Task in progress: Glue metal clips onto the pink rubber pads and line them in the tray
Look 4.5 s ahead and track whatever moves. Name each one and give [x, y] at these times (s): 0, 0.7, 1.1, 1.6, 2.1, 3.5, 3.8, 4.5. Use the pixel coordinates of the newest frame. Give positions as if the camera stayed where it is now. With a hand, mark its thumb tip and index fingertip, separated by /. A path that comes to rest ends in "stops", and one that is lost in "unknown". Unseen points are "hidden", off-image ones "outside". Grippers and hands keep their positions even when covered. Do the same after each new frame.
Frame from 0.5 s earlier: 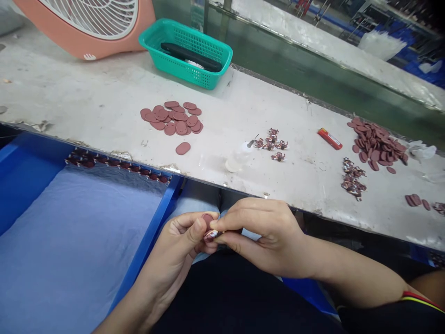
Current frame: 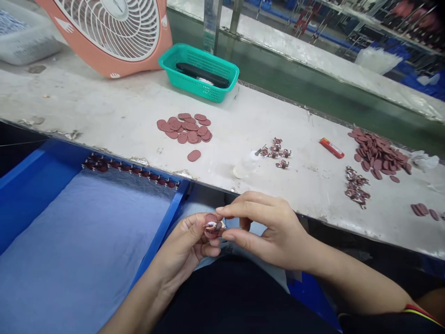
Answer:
clear glue bottle: [245, 166] [245, 166] [245, 166] [245, 166] [245, 166] [233, 195] [234, 197] [295, 231]
pink oval pad: [211, 226] [206, 222] [175, 196] [96, 190] hidden hidden hidden hidden
small metal clip: [216, 226] [210, 224] [165, 209] [102, 182] hidden hidden hidden hidden
pink oval pad: [194, 156] [194, 156] [194, 156] [194, 156] [194, 156] [210, 220] [212, 230] [206, 214]
left hand: [211, 217]/[216, 227] [198, 211]/[212, 219] [175, 213]/[168, 214] [114, 179]/[111, 182] [108, 174]/[101, 175] [207, 201]/[213, 210] [214, 215]/[223, 220] [206, 210]/[210, 196]
right hand: [225, 237]/[217, 217] [214, 228]/[208, 222] [176, 214]/[174, 204] [172, 229]/[167, 223] [208, 212]/[201, 209] [215, 216]/[220, 197] [223, 217]/[223, 191] [307, 254]/[276, 210]

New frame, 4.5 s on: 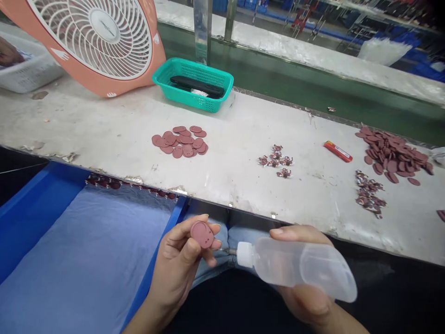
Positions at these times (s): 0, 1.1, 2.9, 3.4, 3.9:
clear glue bottle: [296, 264] [281, 256] [268, 194] [245, 175] [245, 175]
pink oval pad: [202, 235] [202, 236] [189, 226] hidden hidden
left hand: [197, 240]/[203, 220] [202, 238]/[203, 221] [194, 227]/[188, 212] unknown
right hand: [309, 302]/[274, 237] [287, 270]/[266, 231] [296, 197]/[266, 182] [265, 181]/[264, 164] [296, 172]/[287, 166]

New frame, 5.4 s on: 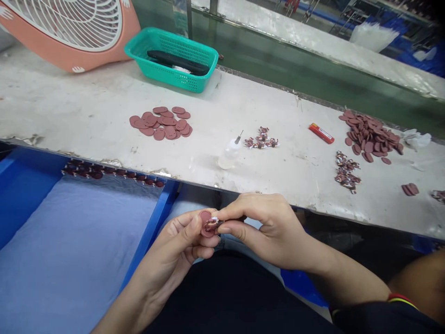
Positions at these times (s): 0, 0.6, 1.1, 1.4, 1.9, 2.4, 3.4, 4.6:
pink oval pad: [207, 224] [207, 237] [204, 231] [200, 224] [188, 219] [180, 217] [118, 197] hidden
small metal clip: [214, 223] [213, 255] [206, 246] [200, 235] [191, 227] [184, 219] [107, 200] hidden
left hand: [206, 218]/[212, 223] [208, 236]/[216, 229] [208, 229]/[215, 225] [202, 223]/[209, 220] [188, 218]/[195, 212] [176, 211]/[189, 208] [110, 196]/[114, 201] [99, 179]/[90, 180]
right hand: [219, 226]/[211, 225] [226, 252]/[207, 253] [219, 245]/[208, 245] [213, 238]/[203, 236] [199, 240]/[188, 223] [192, 222]/[181, 214] [127, 245]/[126, 237] [196, 216]/[189, 214]

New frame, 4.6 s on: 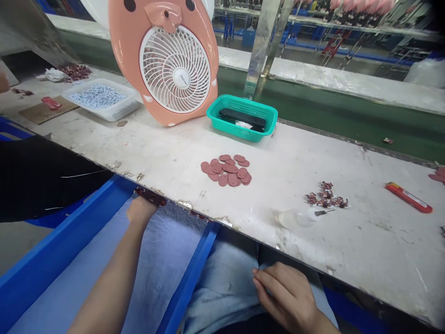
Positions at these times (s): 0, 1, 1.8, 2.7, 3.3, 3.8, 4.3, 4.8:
clear glue bottle: [296, 218] [296, 218] [320, 255] [345, 269] [332, 276] [319, 275] outside outside
pink oval pad: hidden hidden [249, 223] [249, 223] [280, 273] [274, 284] [274, 290] [277, 294]
small pile of pink oval pads: [227, 171] [227, 171] [227, 171] [253, 197] stops
right hand: [259, 279]/[253, 276] [371, 230]/[367, 216] [301, 256]/[306, 247] [321, 268]/[325, 260] [304, 288]/[313, 265] [320, 298]/[314, 257] outside/[379, 313] outside/[381, 319]

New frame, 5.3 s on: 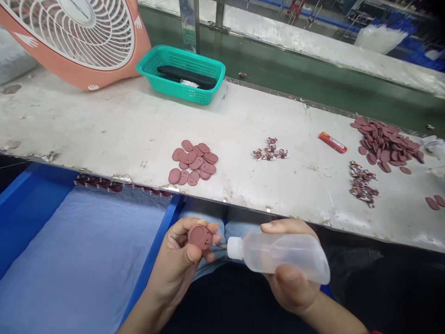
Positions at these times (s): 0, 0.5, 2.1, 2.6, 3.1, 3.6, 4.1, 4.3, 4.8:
clear glue bottle: [280, 255] [282, 254] [251, 179] stops
pink oval pad: [200, 238] [201, 237] hidden hidden [204, 221] [209, 266] [214, 260] [215, 259] [212, 257]
small metal clip: [243, 75] [243, 75] [243, 75] [304, 86] [342, 113] hidden hidden hidden hidden
right hand: [286, 267]/[271, 230] [287, 263]/[272, 227] [271, 177]/[269, 150] [297, 72]/[302, 73] [316, 127]/[308, 121] [227, 271]/[222, 255] [228, 273]/[222, 260] [228, 267]/[222, 260] [230, 270]/[221, 272]

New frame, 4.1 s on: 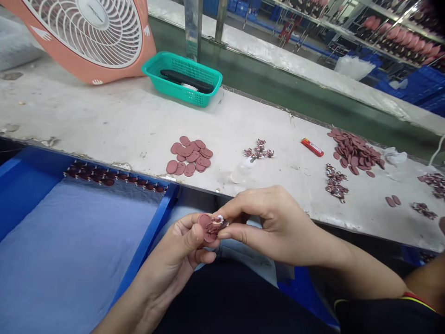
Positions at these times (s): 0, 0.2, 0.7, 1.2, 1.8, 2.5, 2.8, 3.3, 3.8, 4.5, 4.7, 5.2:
pink oval pad: [208, 228] [208, 228] [206, 227] [200, 229] [196, 230] [201, 213] [203, 214] [204, 213] [201, 214] [185, 219] [186, 220] [180, 215]
small metal clip: [218, 223] [217, 220] [212, 223] hidden hidden [189, 195] [204, 208] [208, 214] [202, 222] [179, 217] [176, 216] [167, 212]
left hand: [207, 221]/[213, 223] [208, 223]/[213, 225] [208, 221]/[211, 227] [203, 236]/[206, 233] [211, 240]/[205, 225] [203, 212]/[207, 214] [207, 214]/[208, 215] [210, 214]/[207, 212] [205, 214]/[203, 214] [175, 217]/[190, 212] [175, 218]/[184, 218] [165, 211]/[183, 211]
right hand: [219, 234]/[215, 224] [220, 231]/[214, 226] [221, 233]/[214, 233] [221, 241]/[204, 241] [226, 259]/[204, 248] [212, 222]/[206, 223] [215, 222]/[207, 223] [218, 223]/[210, 223] [212, 222]/[207, 222] [200, 220]/[192, 208] [195, 222]/[185, 211] [187, 218]/[179, 214]

